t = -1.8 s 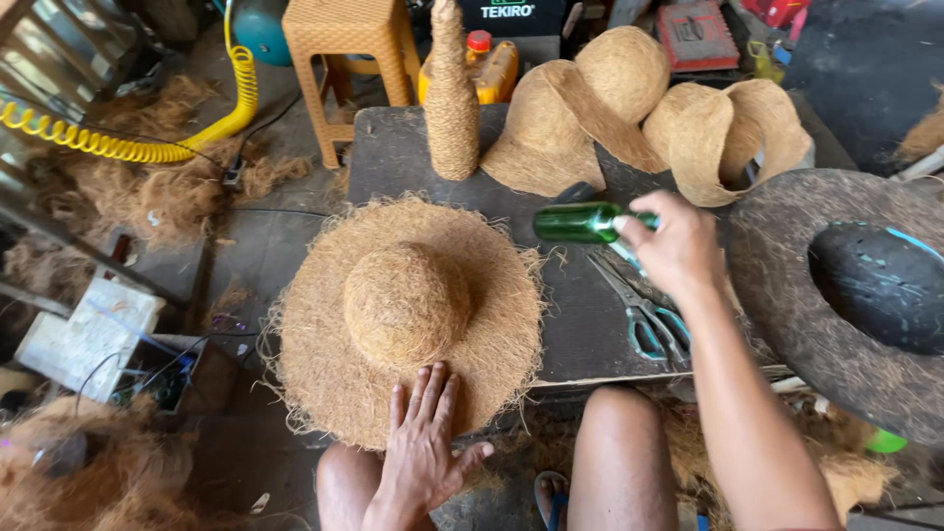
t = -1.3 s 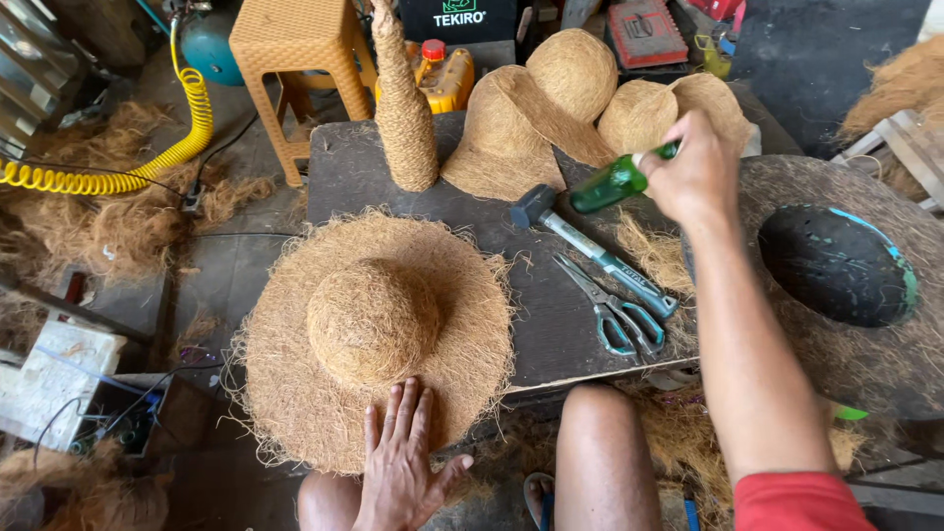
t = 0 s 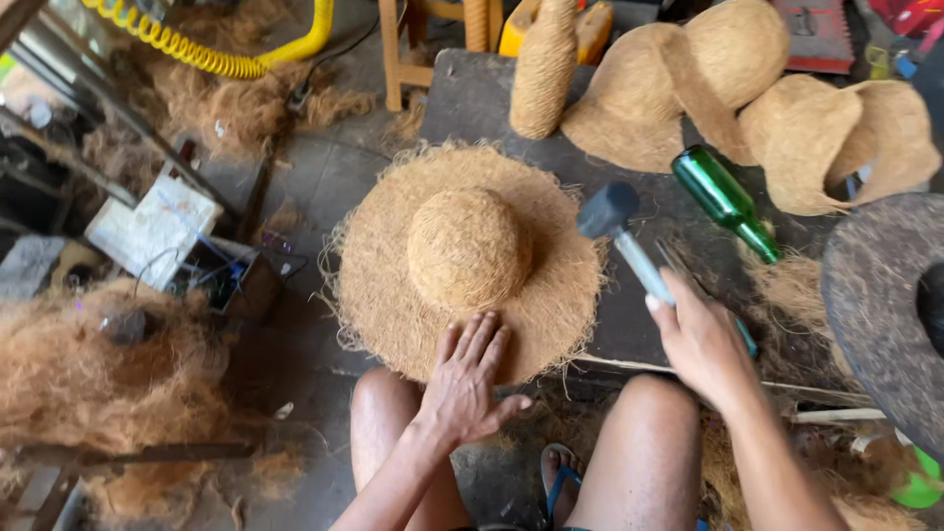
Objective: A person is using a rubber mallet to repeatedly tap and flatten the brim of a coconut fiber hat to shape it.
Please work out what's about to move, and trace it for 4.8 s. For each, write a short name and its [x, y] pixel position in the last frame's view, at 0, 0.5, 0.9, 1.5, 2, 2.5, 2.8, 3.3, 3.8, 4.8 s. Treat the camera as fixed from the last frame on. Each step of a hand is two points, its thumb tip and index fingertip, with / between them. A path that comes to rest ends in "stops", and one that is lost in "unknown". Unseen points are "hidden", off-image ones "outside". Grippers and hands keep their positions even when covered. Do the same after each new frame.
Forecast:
wide-brimmed coconut fiber hat with frayed edge: [468, 255] [468, 255] [468, 255] [465, 251] [442, 265] [444, 267] [438, 262] [438, 268] [440, 265] [432, 259]
rubber mallet with black head: [627, 243] [519, 316] [531, 300] [524, 311] [492, 327] [469, 336] [443, 345] [464, 345] [487, 382] [516, 348]
left hand: [533, 402]/[507, 325] [536, 392]/[506, 323] [536, 390]/[507, 322] [509, 377]/[505, 323] [460, 401]/[471, 348] [476, 415]/[472, 347] [472, 415]/[468, 345] [472, 417]/[470, 348] [454, 409]/[477, 348] [463, 356]/[462, 348]
right hand: [656, 304]/[662, 275] [595, 380]/[574, 331] [602, 379]/[592, 328] [605, 387]/[592, 333] [584, 394]/[567, 341] [571, 400]/[548, 347] [556, 409]/[533, 357] [563, 408]/[549, 356] [571, 426]/[562, 366] [582, 378]/[568, 321]

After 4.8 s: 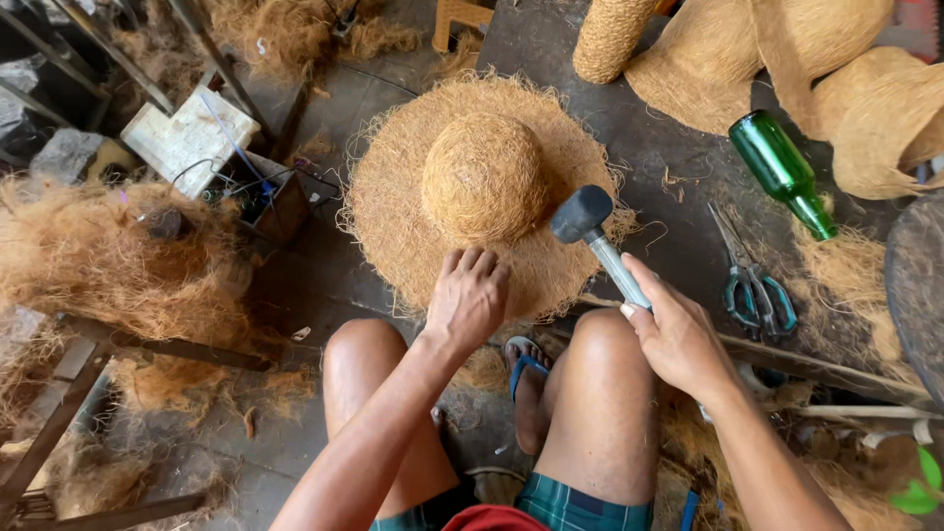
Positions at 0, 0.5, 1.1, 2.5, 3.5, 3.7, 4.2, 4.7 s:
wide-brimmed coconut fiber hat with frayed edge: [482, 186] [496, 181] [497, 178] [461, 166] stops
rubber mallet with black head: [597, 240] [610, 243] [607, 241] [587, 243] [569, 222] [568, 239] [591, 265] [562, 235]
left hand: [505, 283]/[504, 277] [531, 227]/[532, 176] [556, 305]/[541, 262] [525, 314]/[511, 251] [532, 286]/[516, 250] [528, 284]/[517, 251] [537, 308]/[519, 246] [528, 286]/[505, 246]
right hand: [626, 315]/[620, 257] [641, 301]/[632, 257] [651, 300]/[637, 248] [614, 295]/[609, 257] [600, 271]/[590, 231] [607, 285]/[596, 243] [630, 313]/[614, 269] [592, 277]/[580, 242]

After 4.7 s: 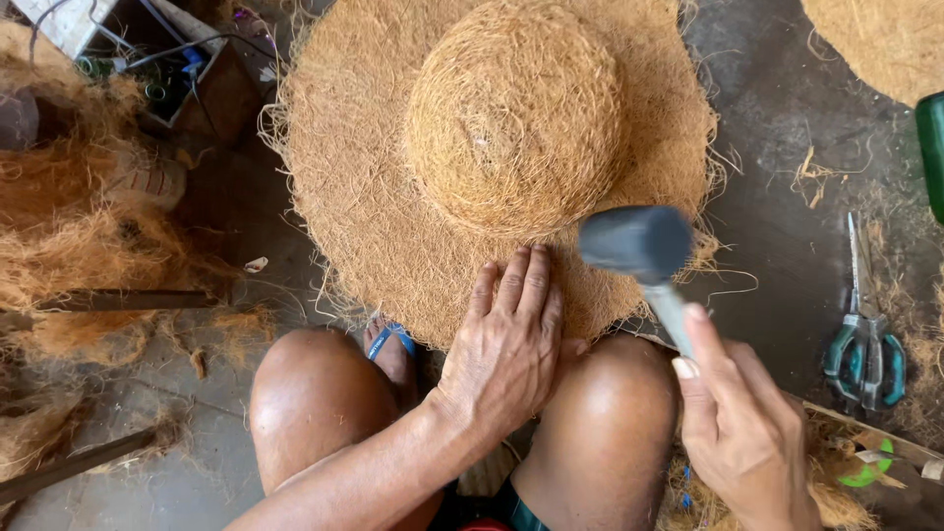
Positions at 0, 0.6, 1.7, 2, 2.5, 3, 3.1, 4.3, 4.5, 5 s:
rubber mallet with black head: [655, 280] [664, 330] [641, 253] [666, 292] [665, 319] [692, 256] [678, 256] [670, 318] [678, 275] [643, 217]
left hand: [583, 343]/[555, 271] [478, 357]/[533, 291] [546, 309]/[559, 264] [544, 310]/[556, 260] [560, 345]/[587, 279] [583, 340]/[573, 258] [579, 329]/[571, 255] [558, 313]/[559, 253] [584, 305]/[573, 255] [600, 301]/[576, 225]
right hand: [689, 361]/[690, 311] [712, 419]/[707, 358] [688, 353]/[679, 295] [702, 376]/[702, 325] [701, 404]/[701, 346] [723, 352]/[731, 302] [712, 345]/[718, 296] [709, 405]/[710, 349] [718, 365]/[718, 313] [690, 300]/[685, 246]

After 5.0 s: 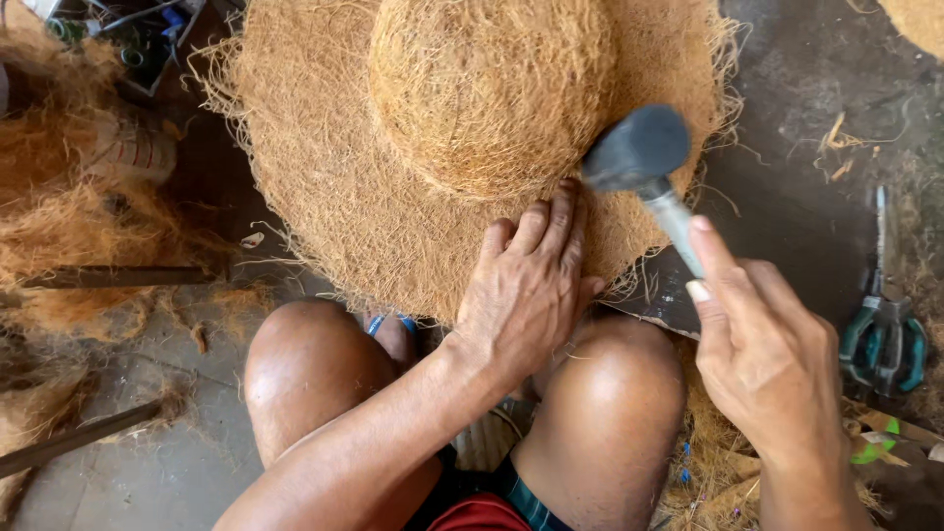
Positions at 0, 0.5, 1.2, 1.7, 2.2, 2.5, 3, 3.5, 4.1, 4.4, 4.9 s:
wide-brimmed coconut fiber hat with frayed edge: [490, 91] [491, 98] [502, 86] [475, 116] [482, 121] [473, 125] [475, 119] [459, 121] [463, 98] [461, 94] [521, 105]
rubber mallet with black head: [656, 189] [694, 240] [693, 325] [683, 253] [632, 246] [654, 270] [673, 277] [614, 255] [679, 305] [702, 294] [679, 292]
left hand: [604, 281]/[581, 198] [599, 282]/[582, 194] [557, 317]/[554, 242] [562, 310]/[554, 256] [559, 301]/[553, 257] [559, 304]/[552, 249] [548, 296]/[541, 252] [534, 288]/[530, 263] [580, 326]/[565, 245] [537, 318]/[582, 263] [529, 341]/[556, 273]
right hand: [705, 282]/[703, 222] [713, 326]/[720, 270] [736, 416]/[744, 355] [708, 341]/[716, 292] [681, 336]/[677, 278] [701, 360]/[700, 310] [704, 370]/[705, 317] [667, 343]/[663, 293] [719, 393]/[718, 339] [725, 393]/[741, 331] [716, 384]/[720, 329]

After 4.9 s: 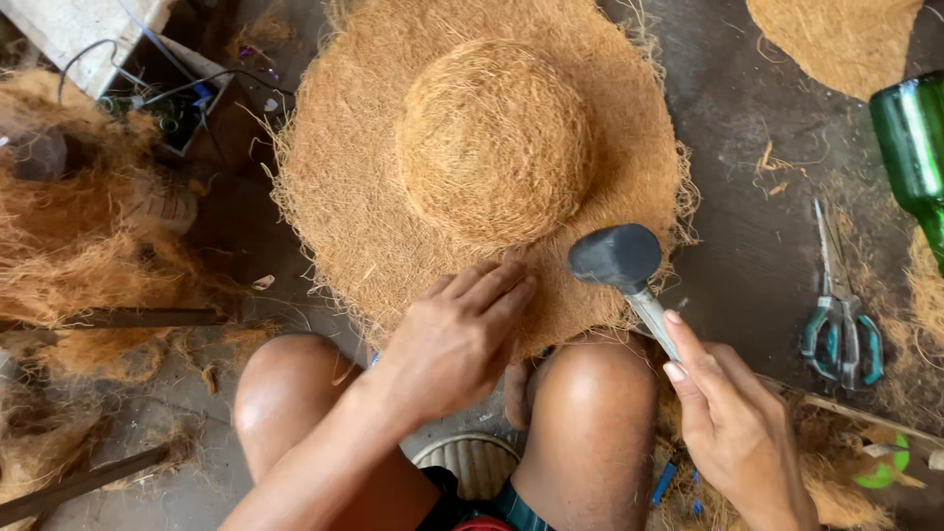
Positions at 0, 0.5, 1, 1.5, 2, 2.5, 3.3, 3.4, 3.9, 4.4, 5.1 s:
wide-brimmed coconut fiber hat with frayed edge: [490, 148] [482, 151] [485, 150] [456, 148] [454, 152] [467, 143] [436, 155] [441, 158] [439, 152] [446, 152] [454, 146]
rubber mallet with black head: [636, 292] [600, 287] [633, 333] [620, 265] [594, 264] [658, 323] [630, 260] [613, 253] [588, 250] [606, 263] [658, 309]
left hand: [511, 341]/[530, 282] [526, 320]/[520, 268] [529, 320]/[517, 269] [512, 300]/[506, 256] [506, 292]/[504, 260] [506, 294]/[509, 257] [525, 336]/[523, 271] [528, 330]/[523, 270] [521, 321]/[524, 269] [515, 318]/[521, 272] [544, 359]/[556, 282]
right hand: [676, 370]/[671, 319] [652, 363]/[639, 313] [680, 407]/[673, 357] [660, 345]/[656, 299] [637, 339]/[631, 292] [683, 391]/[671, 348] [666, 340]/[667, 294] [642, 325]/[630, 279] [638, 327]/[622, 273] [652, 346]/[642, 296] [681, 391]/[696, 336]

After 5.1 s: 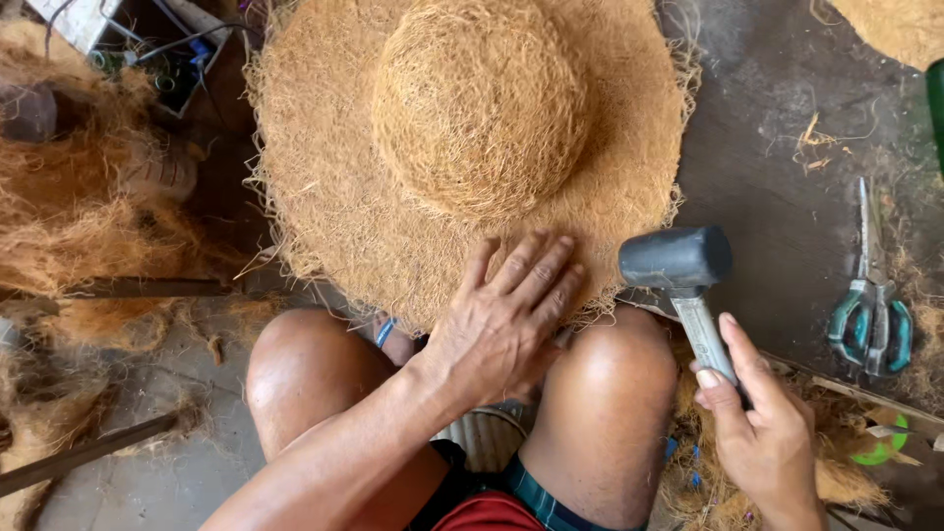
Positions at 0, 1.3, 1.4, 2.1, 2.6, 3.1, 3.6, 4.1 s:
wide-brimmed coconut fiber hat with frayed edge: [479, 115] [496, 119] [494, 116] [500, 117] [471, 116] [470, 121] [474, 112] [483, 112]
rubber mallet with black head: [686, 294] [651, 236] [632, 233] [668, 305] [658, 296] [629, 246] [645, 287] [669, 277]
left hand: [567, 344]/[584, 264] [558, 319]/[554, 243] [562, 320]/[553, 243] [570, 312]/[560, 245] [555, 299]/[547, 243] [557, 303]/[536, 252] [570, 328]/[542, 246] [598, 332]/[587, 239]
right hand: [706, 378]/[725, 323] [682, 311]/[680, 267] [682, 313]/[677, 267] [722, 387]/[711, 331] [701, 387]/[700, 332] [675, 326]/[660, 275] [700, 369]/[694, 313] [709, 368]/[710, 303]

